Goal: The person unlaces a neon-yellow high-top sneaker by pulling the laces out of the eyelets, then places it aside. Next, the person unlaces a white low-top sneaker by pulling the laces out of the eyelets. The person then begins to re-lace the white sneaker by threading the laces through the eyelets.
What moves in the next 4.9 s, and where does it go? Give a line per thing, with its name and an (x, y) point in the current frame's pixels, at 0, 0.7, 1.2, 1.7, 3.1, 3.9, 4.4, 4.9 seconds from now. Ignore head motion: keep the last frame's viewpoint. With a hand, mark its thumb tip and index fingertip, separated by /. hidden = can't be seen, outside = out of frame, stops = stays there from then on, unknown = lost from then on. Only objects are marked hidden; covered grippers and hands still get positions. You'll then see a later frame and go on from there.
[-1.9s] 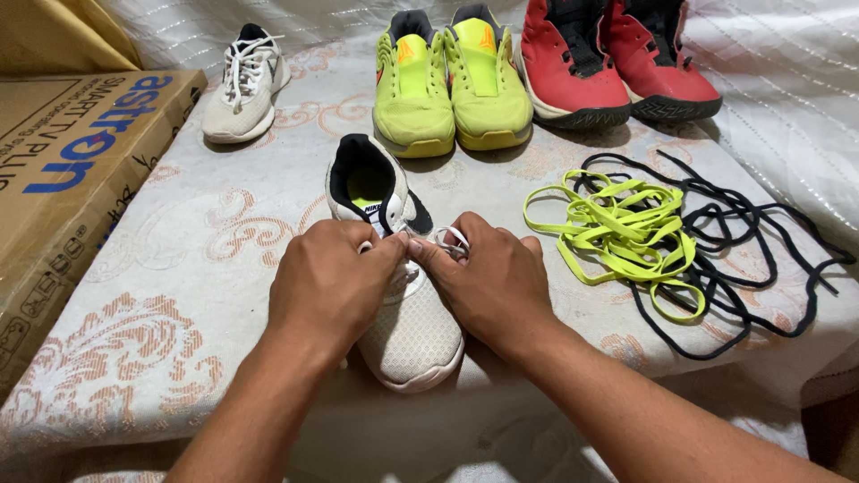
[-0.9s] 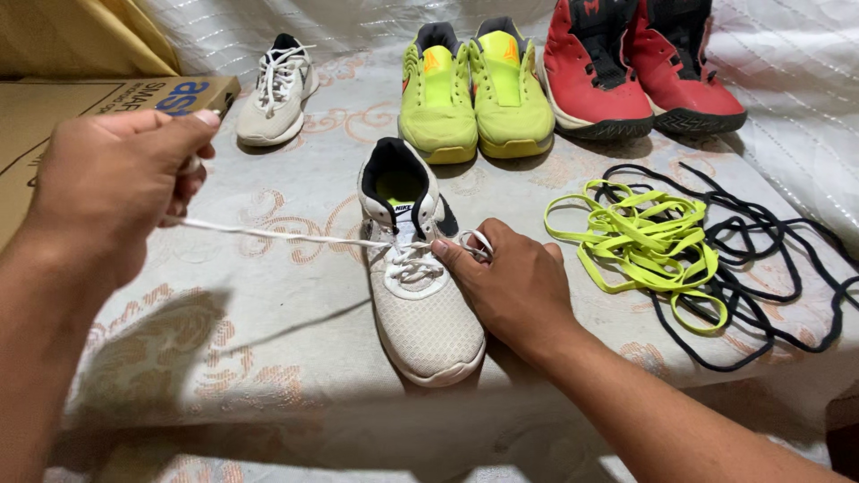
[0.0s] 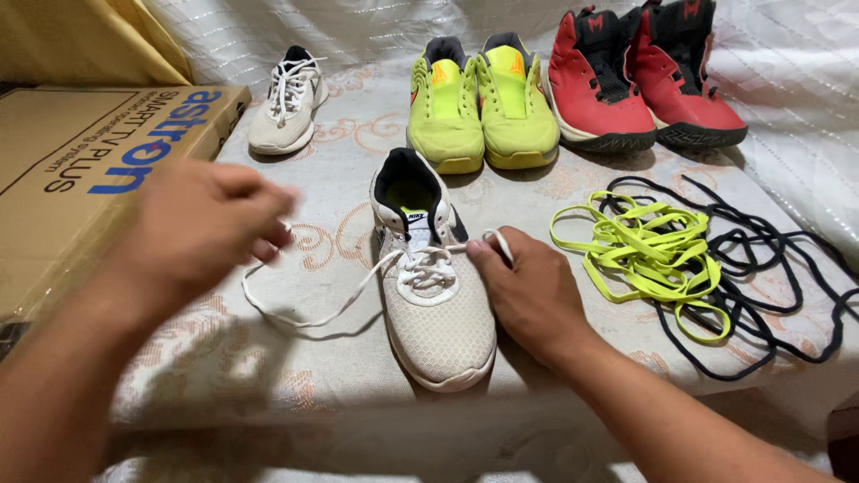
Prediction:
white shoelace: (403, 262) (415, 265) (385, 258) (390, 258) (389, 259) (380, 256) (394, 259) (396, 261)
left hand: (294, 202)/(286, 223) (395, 272)/(377, 286) (398, 268)/(378, 286) (398, 271)/(380, 290) (397, 266)/(384, 296) (391, 265)/(391, 295) (395, 266)/(393, 304) (394, 265)/(396, 293)
right hand: (470, 247)/(485, 266) (479, 199)/(503, 191) (400, 259)/(409, 266) (407, 262)/(411, 272) (399, 261)/(415, 276) (387, 245)/(396, 268) (391, 239)/(407, 256) (404, 267)/(408, 269)

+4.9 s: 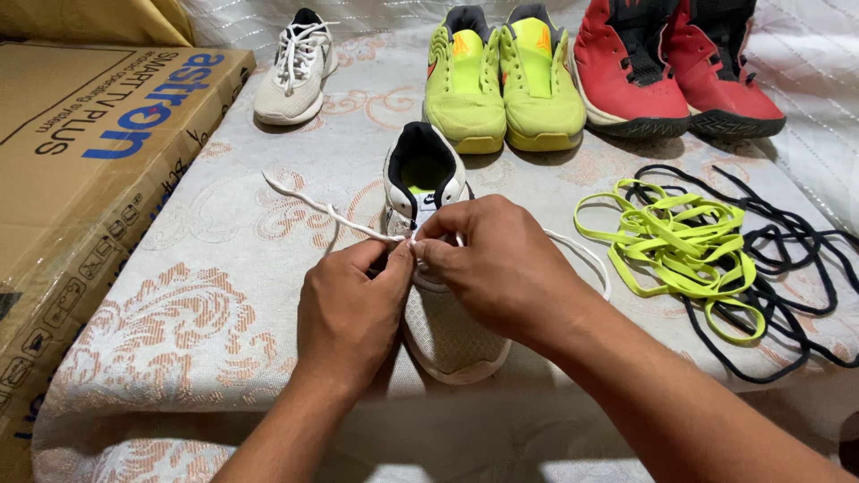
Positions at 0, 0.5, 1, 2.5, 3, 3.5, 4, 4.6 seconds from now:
white shoelace: (409, 241) (392, 243) (418, 244) (401, 246) (397, 240) (420, 240) (433, 245) (422, 254)
left hand: (407, 246)/(407, 276) (404, 249)/(398, 285) (405, 248)/(406, 287) (403, 251)/(401, 287) (406, 246)/(401, 287) (402, 248)/(407, 279) (410, 244)/(417, 271) (412, 246)/(415, 257)
right hand: (419, 249)/(421, 251) (393, 247)/(398, 248) (434, 191)/(423, 211) (402, 258)/(425, 277) (408, 251)/(401, 252) (423, 199)/(408, 224) (435, 185)/(443, 207) (419, 244)/(433, 252)

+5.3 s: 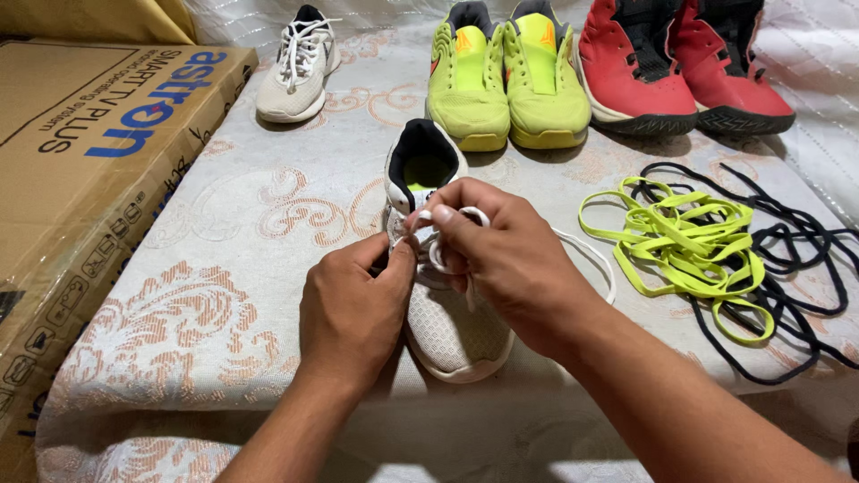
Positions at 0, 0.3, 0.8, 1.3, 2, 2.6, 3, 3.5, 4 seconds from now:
white shoelace: (435, 241) (439, 242) (467, 243) (462, 246) (485, 240) (494, 237) (492, 239) (487, 238) (493, 244)
white low-top Nike sneaker: (438, 262) (440, 263) (444, 263) stops
left hand: (406, 242)/(414, 277) (415, 243)/(416, 250) (415, 240)/(404, 278) (394, 233)/(397, 240) (478, 240)/(464, 267) (480, 228)/(462, 246) (473, 237)/(478, 250) (467, 258)/(440, 285) (471, 236)/(468, 280)
right hand: (430, 207)/(418, 228) (441, 195)/(434, 225) (506, 192)/(513, 217) (477, 250)/(498, 262) (475, 250)/(504, 270) (481, 244)/(504, 269) (476, 244)/(507, 274) (478, 250)/(508, 275) (479, 249)/(502, 270)

